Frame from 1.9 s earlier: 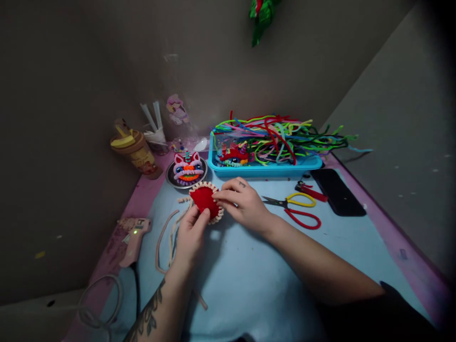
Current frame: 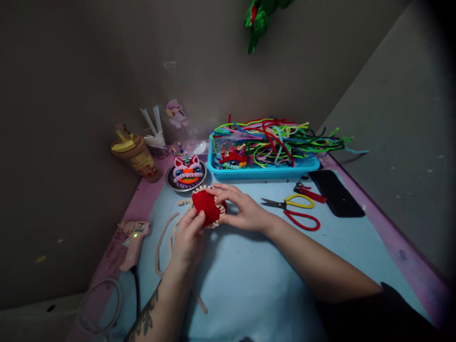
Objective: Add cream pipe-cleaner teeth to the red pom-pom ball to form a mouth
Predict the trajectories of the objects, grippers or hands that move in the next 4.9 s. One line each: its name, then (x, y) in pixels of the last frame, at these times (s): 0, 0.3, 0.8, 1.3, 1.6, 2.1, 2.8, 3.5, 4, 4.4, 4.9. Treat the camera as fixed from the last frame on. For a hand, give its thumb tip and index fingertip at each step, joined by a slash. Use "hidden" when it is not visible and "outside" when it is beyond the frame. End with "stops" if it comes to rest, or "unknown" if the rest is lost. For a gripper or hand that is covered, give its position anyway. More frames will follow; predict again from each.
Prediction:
red pom-pom ball with cream trim: (208, 206) (202, 211) (203, 216) (194, 210) (194, 209) (193, 211) (196, 210) (193, 209) (204, 211) (205, 212) (200, 203)
left hand: (207, 210)/(212, 203) (213, 214)/(208, 203) (211, 211)/(206, 203) (202, 208)/(192, 202) (204, 208)/(196, 201) (201, 207)/(193, 200) (200, 205)/(193, 199) (200, 205)/(194, 200) (222, 220)/(217, 224) (222, 221)/(215, 228) (177, 206)/(194, 192)
right hand: (217, 220)/(216, 207) (216, 223)/(209, 214) (220, 222)/(202, 201) (210, 218)/(211, 219) (216, 213)/(214, 217) (209, 215)/(212, 217) (211, 213)/(213, 214) (213, 217)/(212, 221) (217, 204)/(210, 203) (215, 204)/(210, 205) (209, 219)/(211, 184)

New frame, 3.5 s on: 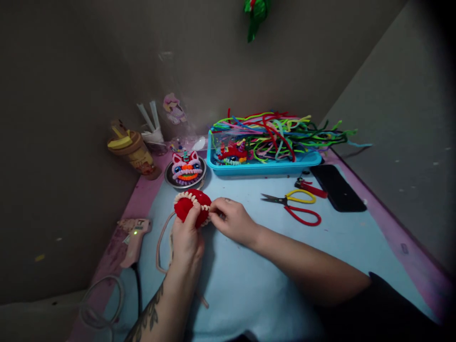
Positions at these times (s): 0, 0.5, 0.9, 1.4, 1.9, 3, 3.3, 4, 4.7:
red pom-pom ball with cream trim: (192, 206) (204, 208) (205, 209) (199, 200) (218, 194) (212, 213) (219, 216) (232, 213) (230, 210)
left hand: (200, 202)/(193, 197) (222, 217)/(217, 220) (223, 218)/(215, 225) (176, 203)/(194, 189) (208, 204)/(217, 203) (215, 220)/(207, 194) (213, 214)/(210, 195) (222, 232)/(213, 202) (221, 224)/(214, 209)
right hand: (213, 214)/(212, 218) (217, 201)/(209, 200) (215, 201)/(210, 202) (209, 215)/(210, 181) (229, 200)/(223, 182) (214, 203)/(213, 199) (226, 240)/(216, 193) (242, 230)/(239, 195) (244, 219)/(239, 196)

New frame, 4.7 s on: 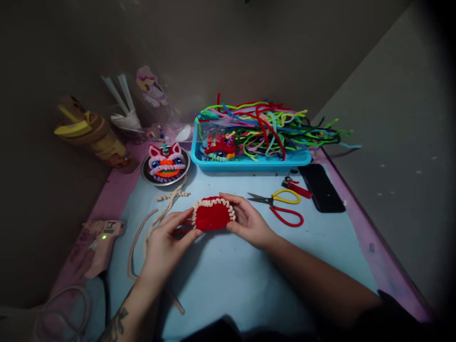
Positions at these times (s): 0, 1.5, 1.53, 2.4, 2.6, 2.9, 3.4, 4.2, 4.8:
left hand: (202, 230)/(195, 212) (198, 232)/(197, 222) (198, 231)/(197, 222) (199, 232)/(200, 225) (198, 232)/(200, 225) (199, 232)/(201, 226) (199, 234)/(201, 228) (201, 233)/(202, 226) (198, 232)/(189, 211)
right hand: (226, 226)/(223, 198) (231, 209)/(228, 203) (231, 209)/(227, 203) (230, 207)/(228, 204) (232, 208)/(226, 207) (234, 213)/(228, 217) (234, 212)/(225, 215) (233, 211)/(223, 209) (220, 239)/(223, 197)

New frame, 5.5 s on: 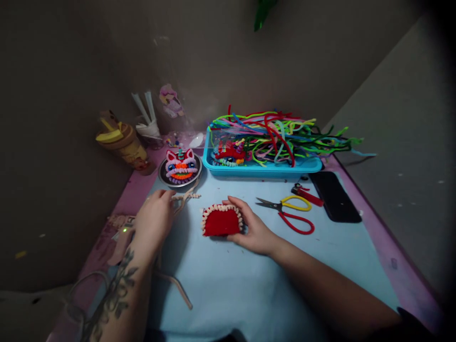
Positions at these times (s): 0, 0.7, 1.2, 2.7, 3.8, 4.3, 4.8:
red pom-pom ball with cream trim: (222, 220) (222, 221) (225, 218) (213, 206) stops
coiled cream pipe cleaner: (186, 196) (168, 189) (228, 225) (222, 220) (215, 217) stops
bunch of long cream pipe cleaners: (179, 208) (200, 282) stops
left hand: (171, 202)/(175, 196) (151, 201)/(147, 192) (208, 223)/(210, 223) (199, 218)/(202, 213) (197, 217)/(193, 212) (191, 219)/(194, 203) (193, 219)/(196, 202)
right hand: (225, 241)/(227, 200) (225, 242)/(226, 199) (230, 242)/(231, 213) (239, 220)/(237, 220) (235, 220)/(232, 220) (232, 217)/(233, 221) (230, 219)/(233, 217)

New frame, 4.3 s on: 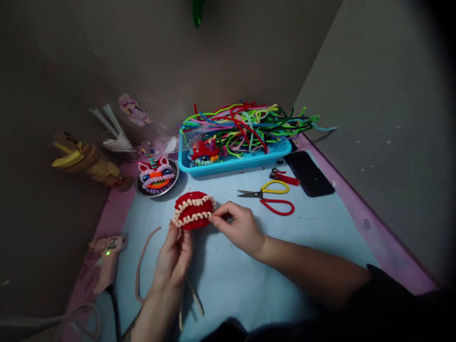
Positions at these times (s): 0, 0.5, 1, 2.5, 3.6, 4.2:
coiled cream pipe cleaner: (194, 219) (194, 221) (195, 220) (204, 219) (196, 227) (204, 230)
left hand: (176, 227)/(176, 210) (178, 226)/(178, 209) (181, 226)/(178, 208) (187, 226)/(182, 227) (187, 230)/(189, 227) (195, 231)/(193, 224)
right hand: (212, 217)/(214, 220) (209, 219)/(213, 216) (211, 216)/(216, 214) (216, 218)/(212, 211) (203, 231)/(196, 228) (202, 233)/(195, 230)

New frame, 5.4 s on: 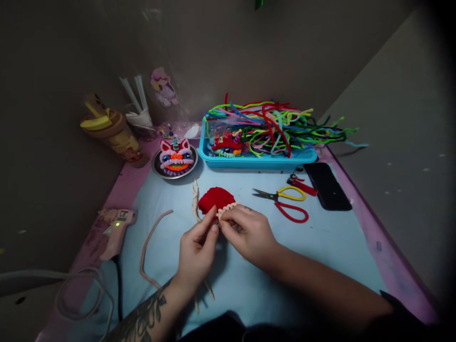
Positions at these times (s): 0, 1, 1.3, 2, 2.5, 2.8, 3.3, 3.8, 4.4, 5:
red pom-pom ball with cream trim: (216, 202) (213, 200) (213, 202) (216, 201) (216, 203) (211, 197) (205, 196) (209, 203) (205, 204) (209, 200)
coiled cream pipe cleaner: (224, 217) (229, 214) (229, 213) (233, 218) (228, 212) (225, 207) (209, 211) (209, 210) (204, 211) (206, 207)
left hand: (221, 226)/(217, 210) (231, 241)/(218, 202) (219, 225)/(215, 202) (226, 236)/(216, 201) (224, 239)/(220, 206) (213, 225)/(205, 201) (204, 213)/(190, 200) (205, 216)/(191, 203) (207, 210)/(184, 193) (216, 207)/(185, 188)
right hand: (224, 220)/(221, 228) (227, 213)/(222, 215) (228, 212)/(222, 212) (227, 216)/(223, 214) (229, 212)/(224, 211) (227, 213)/(224, 203) (227, 231)/(218, 220) (226, 208)/(228, 212) (221, 215)/(218, 217) (219, 218)/(218, 220)

